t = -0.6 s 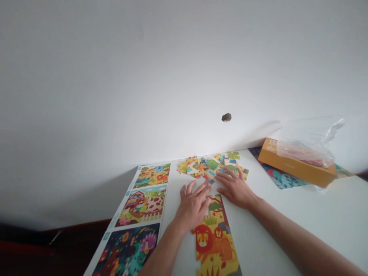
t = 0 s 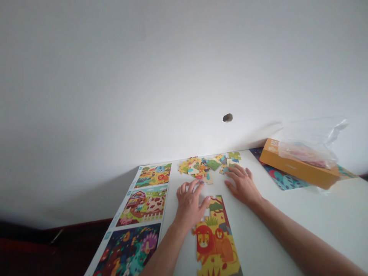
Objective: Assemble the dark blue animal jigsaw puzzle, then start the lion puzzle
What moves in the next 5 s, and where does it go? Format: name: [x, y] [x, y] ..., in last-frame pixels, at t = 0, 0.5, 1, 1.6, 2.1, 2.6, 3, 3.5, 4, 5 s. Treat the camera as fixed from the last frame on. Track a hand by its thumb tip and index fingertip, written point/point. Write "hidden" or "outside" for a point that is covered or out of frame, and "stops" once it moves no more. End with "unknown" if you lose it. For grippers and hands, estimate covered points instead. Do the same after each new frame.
green treetop puzzle piece: [213, 164] [213, 164] [213, 164] [213, 164] [213, 164] [213, 164] [214, 167] [215, 174] [219, 198] [215, 197]
left hand: [206, 197]/[205, 185] [209, 202]/[209, 187] [205, 197]/[203, 182] [218, 219]/[224, 206] [208, 195]/[210, 186] [208, 197]/[209, 185] [208, 197]/[208, 186] [209, 202]/[211, 193] [213, 209]/[215, 197] [211, 209]/[219, 209]
right hand: [227, 181]/[225, 174] [226, 184]/[222, 176] [231, 178]/[230, 169] [224, 188]/[218, 176] [222, 187]/[215, 173] [219, 176]/[216, 167] [218, 177]/[218, 169] [224, 173]/[218, 173] [222, 193]/[218, 191] [220, 203]/[217, 200]

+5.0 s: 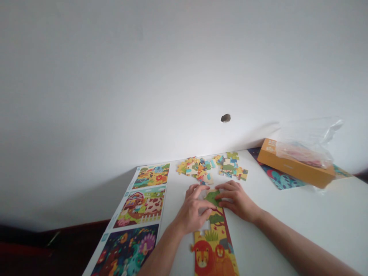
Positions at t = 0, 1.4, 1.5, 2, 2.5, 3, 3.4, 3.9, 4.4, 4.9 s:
partly assembled lion puzzle: [215, 248] [215, 248] [215, 248] [215, 248] [219, 248] [224, 248] [224, 247] [224, 247] [224, 248] [227, 249]
cream puzzle piece with blue stripe and red patch: [206, 179] [206, 179] [206, 179] [206, 179] [206, 179] [206, 179] [206, 179] [206, 179] [197, 181] [197, 181]
left hand: [209, 209]/[217, 210] [204, 206]/[210, 209] [204, 206]/[210, 209] [204, 207]/[210, 211] [204, 205]/[209, 206] [205, 201]/[210, 199] [206, 200]/[210, 199] [205, 199]/[208, 188] [197, 193]/[199, 187] [196, 192]/[198, 186]
right hand: [218, 204]/[216, 201] [218, 210]/[216, 211] [218, 211]/[216, 212] [217, 210]/[215, 209] [220, 210]/[216, 210] [223, 211]/[219, 210] [223, 211]/[219, 210] [232, 182]/[229, 181] [222, 226]/[210, 213] [224, 228]/[211, 214]

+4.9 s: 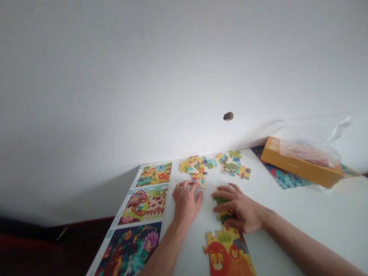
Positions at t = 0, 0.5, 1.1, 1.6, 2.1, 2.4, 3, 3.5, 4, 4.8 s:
cream puzzle piece with blue stripe and red patch: [199, 179] [199, 179] [197, 180] [194, 181] [194, 181] [194, 181] [194, 181] [194, 181] [193, 181] [197, 187]
cream puzzle piece with dark green bush: [231, 167] [231, 167] [231, 167] [229, 171] [219, 178] [216, 172] stops
left hand: [198, 191]/[200, 185] [194, 190]/[197, 187] [198, 192]/[202, 186] [204, 196]/[208, 188] [213, 208]/[218, 197] [214, 208]/[218, 196] [217, 212]/[221, 197] [214, 206]/[217, 194] [198, 189]/[198, 180] [194, 191]/[196, 181]
right hand: [227, 227]/[214, 213] [240, 176]/[238, 171] [235, 179]/[232, 172] [238, 177]/[232, 170] [234, 182]/[227, 174] [231, 183]/[225, 177] [233, 181]/[227, 177] [225, 188]/[219, 178] [225, 186]/[219, 179] [226, 187]/[221, 182]

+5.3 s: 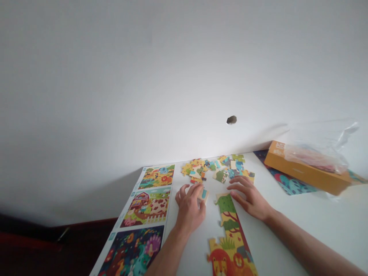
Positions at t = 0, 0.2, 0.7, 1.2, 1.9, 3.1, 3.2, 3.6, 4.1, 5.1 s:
cream puzzle piece with blue stripe and red patch: [203, 194] [203, 195] [202, 198] [206, 202] [215, 194] [213, 196] [211, 194] [209, 195] [209, 197] [206, 194]
left hand: [199, 201]/[204, 186] [200, 201]/[204, 186] [208, 203]/[202, 191] [204, 192]/[202, 191] [212, 202]/[211, 185] [208, 205]/[210, 187] [206, 202]/[207, 185] [204, 203]/[205, 185] [205, 207]/[207, 189] [202, 202]/[202, 186]
right hand: [233, 194]/[228, 191] [233, 194]/[228, 192] [233, 196]/[229, 192] [229, 201]/[224, 193] [222, 208]/[219, 187] [225, 209]/[220, 187] [225, 212]/[220, 188] [225, 214]/[223, 195] [228, 205]/[227, 193] [241, 199]/[247, 200]

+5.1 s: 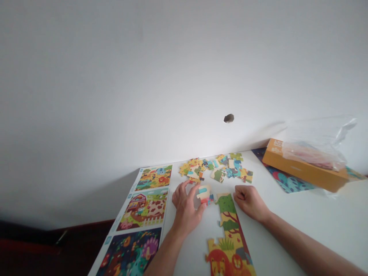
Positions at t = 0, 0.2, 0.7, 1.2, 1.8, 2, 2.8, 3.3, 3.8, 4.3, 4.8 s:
cream puzzle piece with blue stripe and red patch: [204, 195] [202, 193] [194, 187] [194, 187] [192, 184] [192, 184] [192, 184] [192, 184] [192, 184] [194, 187] [194, 189]
yellow and orange puzzle piece: hidden hidden hidden hidden [194, 163] [194, 163] [194, 163] [195, 158] [209, 180] [216, 173] hidden
left hand: [200, 203]/[200, 186] [200, 201]/[198, 185] [191, 195]/[188, 181] [192, 194]/[191, 184] [189, 194]/[193, 186] [189, 193]/[192, 186] [189, 194]/[193, 186] [189, 194]/[193, 186] [199, 194]/[197, 187] [194, 189]/[194, 190] [193, 193]/[194, 182]
right hand: [239, 198]/[246, 199] [238, 198]/[246, 199] [237, 197]/[246, 199] [237, 197]/[245, 199] [230, 192]/[234, 195] [210, 178]/[208, 175] [204, 162]/[205, 157] [202, 159]/[202, 156] [214, 175]/[217, 177] [218, 174]/[218, 168] [205, 194]/[200, 184]

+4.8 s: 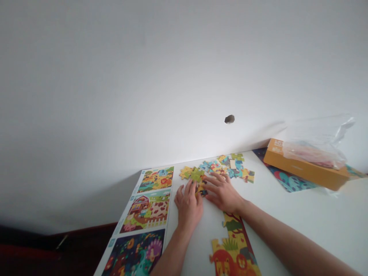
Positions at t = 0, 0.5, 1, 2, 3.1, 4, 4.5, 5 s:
yellow and orange puzzle piece: hidden hidden hidden [217, 174] [211, 176] [205, 180] stops
lime green puzzle piece: [197, 176] [201, 178] [205, 183] hidden hidden hidden hidden hidden
left hand: [195, 194]/[196, 183] [196, 197]/[201, 187] [193, 196]/[198, 187] [200, 196]/[199, 197] [197, 196]/[199, 187] stops
right hand: [208, 195]/[202, 185] [206, 197]/[200, 185] [210, 189]/[208, 185] [224, 170]/[224, 176] [216, 179]/[216, 173] [218, 180]/[216, 175] [221, 178]/[217, 175] [221, 176]/[223, 165]

